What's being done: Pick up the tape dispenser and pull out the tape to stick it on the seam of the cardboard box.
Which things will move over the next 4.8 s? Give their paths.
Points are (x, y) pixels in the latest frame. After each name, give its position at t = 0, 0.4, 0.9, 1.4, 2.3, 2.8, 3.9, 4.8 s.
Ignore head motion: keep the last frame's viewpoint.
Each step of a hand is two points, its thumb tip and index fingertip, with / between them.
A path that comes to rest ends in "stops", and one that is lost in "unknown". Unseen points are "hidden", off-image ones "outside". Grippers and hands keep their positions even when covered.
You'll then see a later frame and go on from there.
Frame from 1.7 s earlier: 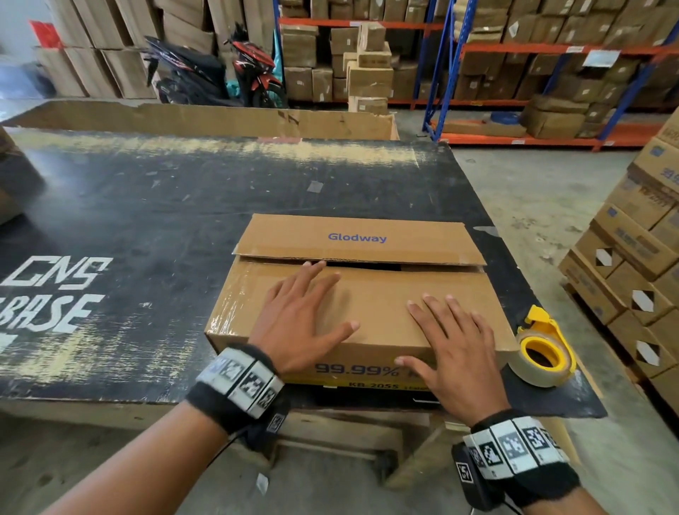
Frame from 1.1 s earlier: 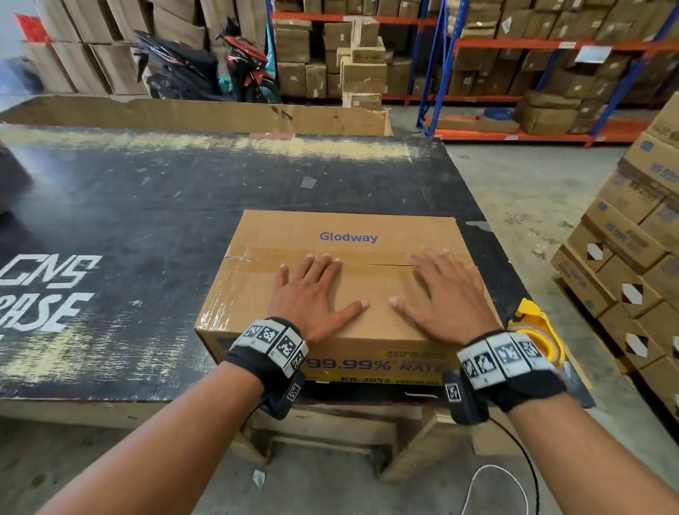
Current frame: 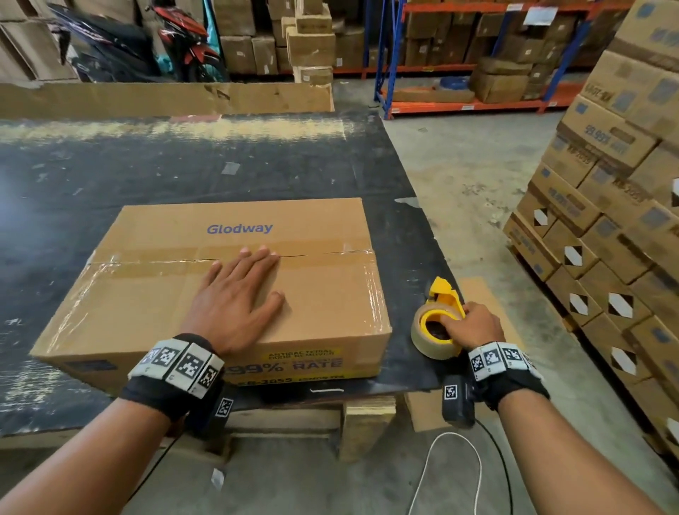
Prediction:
yellow tape dispenser with clear tape roll: (439, 321) (455, 296) (343, 212) (319, 214) (46, 219) (45, 216) (65, 220) (130, 214)
left hand: (279, 289)/(276, 250) (280, 290)/(277, 251) (280, 288)/(277, 248) (145, 288)/(133, 250) (41, 261)/(43, 252) (66, 227)/(75, 211) (103, 284)/(100, 276) (102, 288)/(93, 242)
right hand: (437, 319)/(455, 322) (455, 294)/(463, 296) (340, 227)/(348, 183) (340, 233)/(336, 187) (124, 242)/(109, 198) (123, 245)/(104, 197) (109, 240)/(120, 206) (173, 240)/(166, 202)

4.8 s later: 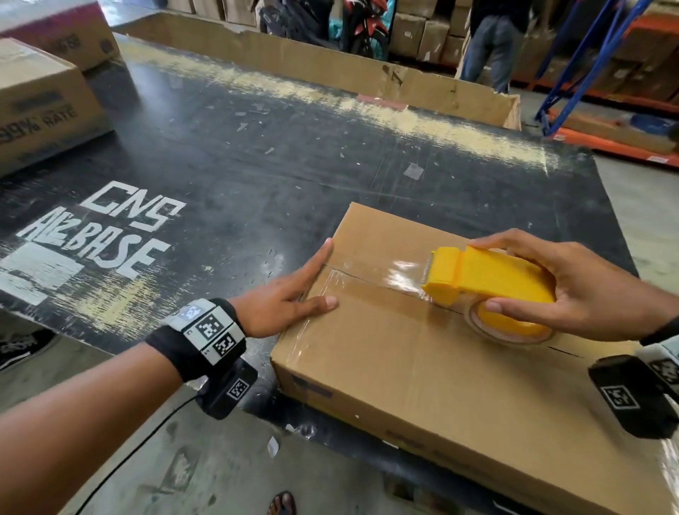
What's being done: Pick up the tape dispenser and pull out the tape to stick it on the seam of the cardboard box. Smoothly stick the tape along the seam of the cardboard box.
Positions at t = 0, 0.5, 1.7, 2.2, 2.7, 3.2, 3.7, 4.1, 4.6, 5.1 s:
yellow tape dispenser with clear tape roll: (496, 290) outside outside outside outside outside outside outside outside outside
left hand: (334, 301)/(330, 241) (364, 305)/(366, 248) (568, 421)/(491, 304) (580, 420)/(516, 308) outside outside outside (629, 264)/(653, 261) (613, 279)/(626, 276) (625, 280)/(633, 274)
right hand: (493, 317)/(468, 251) outside/(636, 314) outside outside outside outside outside outside outside outside

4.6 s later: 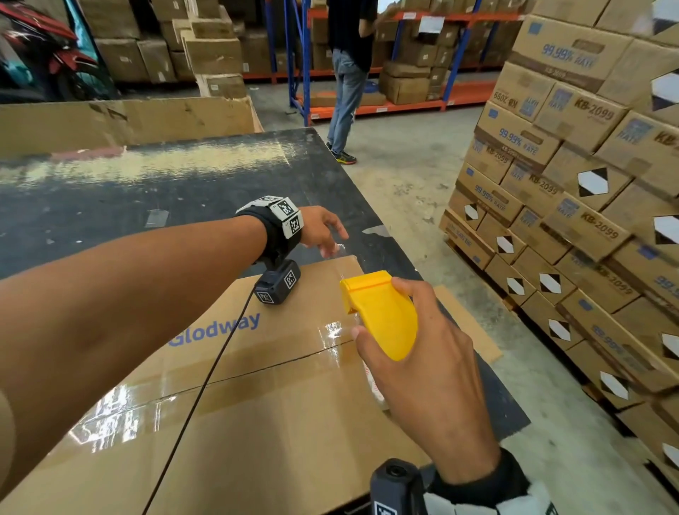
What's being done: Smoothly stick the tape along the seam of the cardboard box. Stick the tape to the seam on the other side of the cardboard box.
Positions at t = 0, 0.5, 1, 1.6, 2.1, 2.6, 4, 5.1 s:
yellow tape dispenser with clear tape roll: (381, 322) (376, 322) (379, 334) outside outside outside outside outside
left hand: (337, 249)/(346, 240) (339, 249)/(345, 239) (332, 333)/(352, 256) (335, 341)/(358, 263) (365, 367)/(378, 295) (468, 492)/(489, 433) outside/(4, 254) (14, 314)/(43, 299)
right hand: (353, 327)/(390, 283) (348, 326)/(384, 289) (355, 337)/(390, 293) outside outside outside outside outside

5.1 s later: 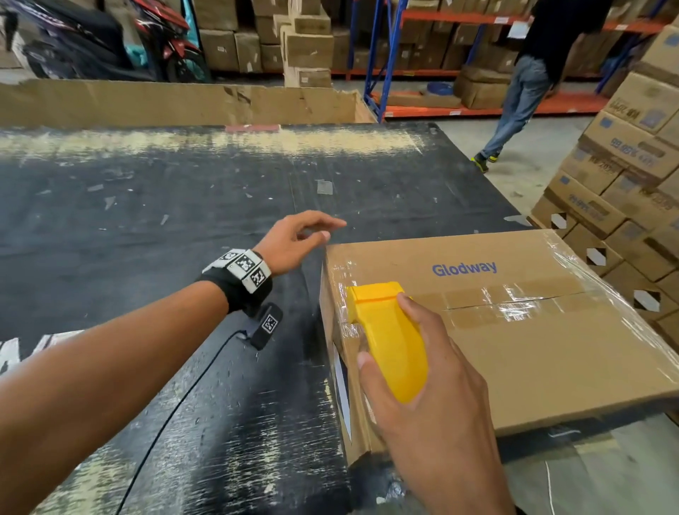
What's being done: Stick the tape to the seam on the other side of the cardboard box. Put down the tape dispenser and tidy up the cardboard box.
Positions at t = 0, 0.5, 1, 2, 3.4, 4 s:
yellow tape dispenser with clear tape roll: (389, 342) (407, 470) outside outside (639, 371) outside
left hand: (327, 235)/(343, 227) (338, 257)/(356, 246) (351, 278)/(359, 251) (406, 466)/(418, 386) (678, 404)/outside (545, 444)/(498, 391)
right hand: (357, 357)/(400, 292) outside/(385, 420) outside outside (645, 372)/(638, 377) outside

